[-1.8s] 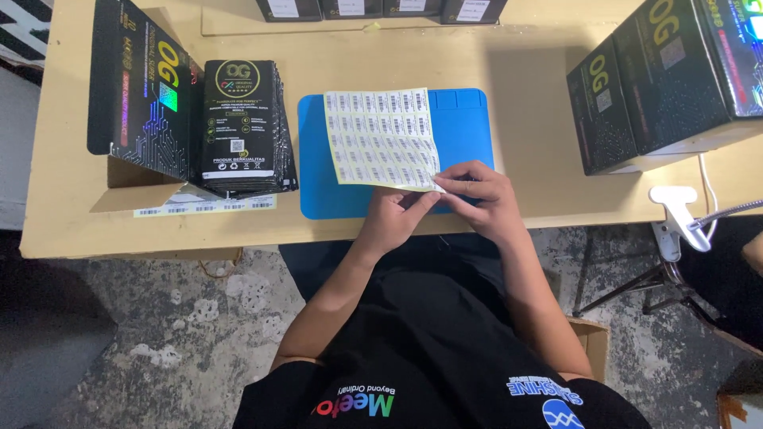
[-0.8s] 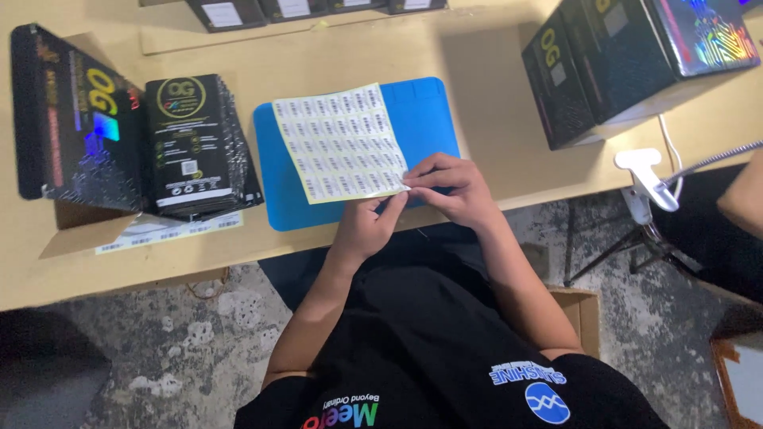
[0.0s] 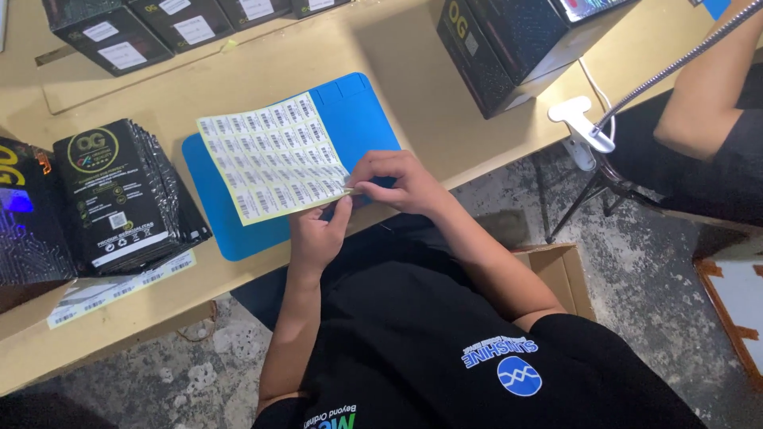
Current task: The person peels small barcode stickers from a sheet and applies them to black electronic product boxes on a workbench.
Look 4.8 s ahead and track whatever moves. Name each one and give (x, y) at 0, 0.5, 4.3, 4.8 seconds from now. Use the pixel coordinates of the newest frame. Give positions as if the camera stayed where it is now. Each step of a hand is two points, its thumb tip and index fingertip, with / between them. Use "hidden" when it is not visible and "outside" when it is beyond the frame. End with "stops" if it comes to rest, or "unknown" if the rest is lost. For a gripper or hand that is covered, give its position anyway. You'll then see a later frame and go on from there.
barcode sticker sheet: (273, 158) (276, 162) (314, 152) (312, 153)
small white barcode sticker: (345, 186) (348, 191) (497, 174) (495, 177)
left hand: (346, 188)/(345, 186) (353, 197)/(345, 177) (359, 197)/(372, 200) (358, 195)/(370, 200)
right hand: (352, 184)/(351, 192) (353, 191)/(357, 190) (495, 179)/(489, 155) (498, 181)/(489, 164)

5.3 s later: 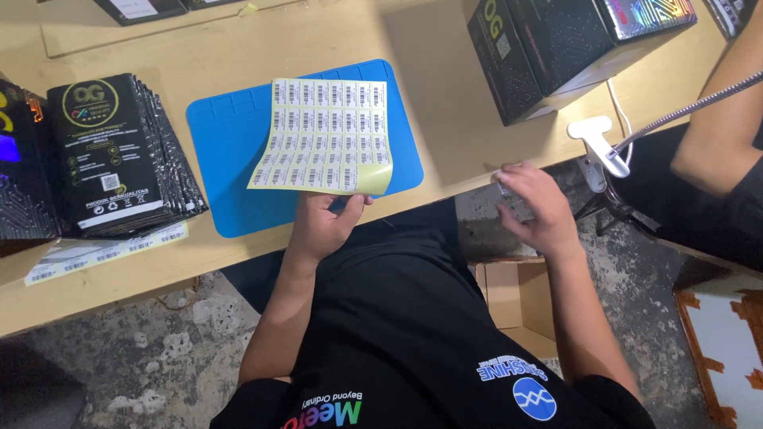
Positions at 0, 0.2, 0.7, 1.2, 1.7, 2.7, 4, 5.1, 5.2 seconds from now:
barcode sticker sheet: (325, 137) (322, 138) (304, 141) (278, 151) (277, 152) (268, 178) (271, 185) stops
small white barcode sticker: hidden hidden hidden hidden hidden (324, 168) (327, 172) (337, 176) (341, 176)
left hand: (366, 189)/(378, 194) (368, 197)/(379, 191) (339, 195)/(351, 177) (333, 202)/(325, 199) (321, 191)/(308, 152) (329, 198)/(325, 175) (326, 190)/(326, 178) (329, 190)/(334, 189) (328, 190)/(333, 189)
right hand: (493, 200)/(497, 173) (495, 201)/(496, 177) (402, 192)/(392, 153) (339, 182)/(333, 151) (342, 177)/(337, 134) (334, 183)/(322, 171) (334, 195)/(326, 174) (345, 188)/(344, 173) (346, 185)/(346, 174)

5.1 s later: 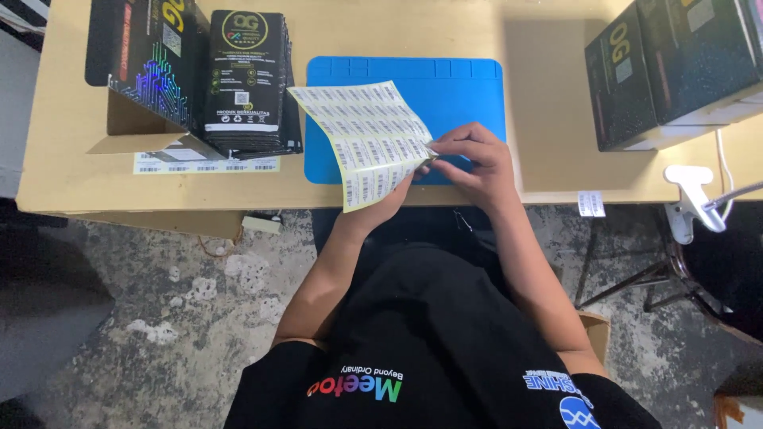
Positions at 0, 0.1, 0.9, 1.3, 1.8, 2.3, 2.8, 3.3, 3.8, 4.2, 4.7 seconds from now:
small white barcode sticker: (427, 149) (430, 150) (501, 163) (573, 193) (572, 202) (572, 203) (572, 203) (567, 209) (571, 200) stops
left hand: (422, 154)/(424, 157) (421, 154)/(423, 157) (425, 164)/(429, 176) (426, 163)/(437, 171) (427, 164)/(436, 157) (427, 165)/(430, 148) (427, 164)/(429, 141) (429, 162)/(430, 148) stops
right hand: (430, 162)/(434, 148) (432, 160)/(435, 149) (507, 167)/(511, 162) (570, 194)/(574, 183) (562, 205)/(590, 179) (564, 207)/(596, 180) (559, 204)/(579, 183) (558, 216)/(584, 186) (559, 203)/(583, 177) (562, 201)/(584, 176) (557, 203)/(576, 176)

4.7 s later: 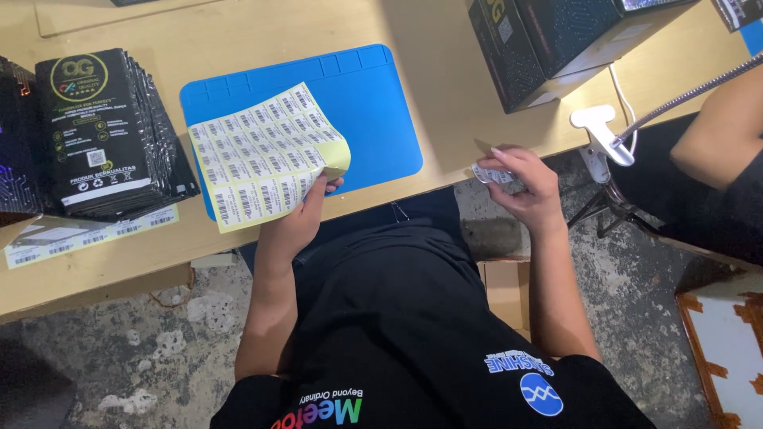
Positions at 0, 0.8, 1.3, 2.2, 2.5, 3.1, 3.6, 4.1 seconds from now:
barcode sticker sheet: (267, 156) (269, 138) (262, 140) (252, 149) (247, 157) (251, 157) (259, 156) (262, 152)
left hand: (333, 172)/(337, 165) (332, 181)/(324, 147) (318, 185)/(315, 151) (312, 182)/(289, 149) (313, 184)/(296, 156) (314, 180)/(307, 161) stops
right hand: (481, 178)/(489, 149) (417, 236)/(410, 219) (333, 159)/(331, 117) (328, 172)/(320, 149) (331, 176)/(318, 166) (330, 174)/(321, 168) (330, 172)/(320, 161) (328, 179)/(321, 175)

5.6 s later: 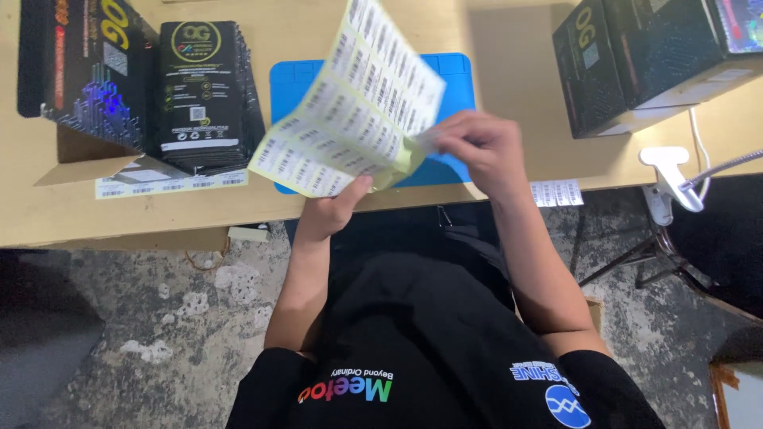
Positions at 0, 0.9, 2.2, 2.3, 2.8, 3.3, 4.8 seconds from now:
barcode sticker sheet: (355, 110) (339, 117) (341, 116) (341, 116) (339, 115) (340, 115) (400, 143)
small white barcode sticker: (423, 142) (523, 192) (519, 194) (519, 192) (518, 194) (518, 194) hidden
left hand: (371, 176)/(359, 141) (360, 162)/(340, 114) (366, 159)/(353, 116) (366, 159)/(354, 117) (363, 160)/(351, 118) (363, 160)/(354, 119) (269, 193)/(335, 154)
right hand: (434, 143)/(439, 144) (520, 196)/(528, 177) (515, 203)/(526, 183) (516, 201)/(523, 180) (514, 197)/(517, 178) (512, 198)/(512, 180) (459, 180)/(454, 142)

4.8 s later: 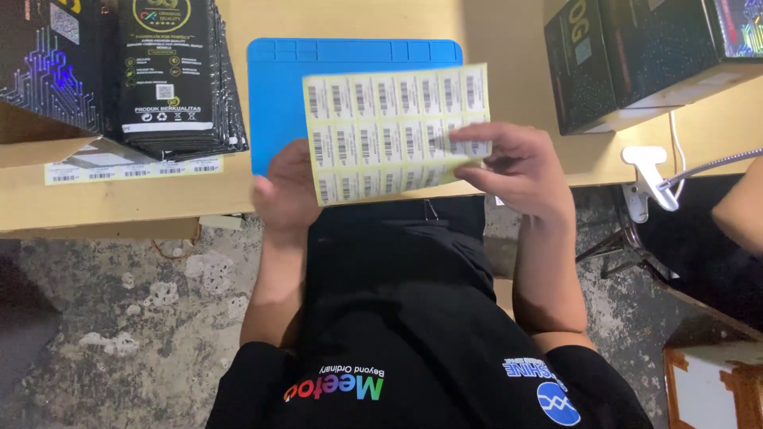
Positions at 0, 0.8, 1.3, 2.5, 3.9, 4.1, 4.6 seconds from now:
barcode sticker sheet: (397, 133) (392, 129) (380, 138) (382, 150) (377, 156) (378, 158) (387, 152)
small white barcode sticker: (470, 139) (454, 126) (450, 123) (444, 133) (445, 141) (448, 140) (453, 142)
left hand: (254, 183)/(327, 142) (357, 152)/(356, 134) (352, 168)/(350, 133) (355, 177)/(357, 138) (356, 180)/(357, 142) (359, 178)/(361, 143) (364, 176)/(370, 144)
right hand: (457, 174)/(454, 135) (439, 141)/(435, 117) (433, 144)/(429, 115) (424, 155)/(425, 133) (445, 152)/(441, 138) (443, 149)/(437, 135) (448, 162)/(448, 136)

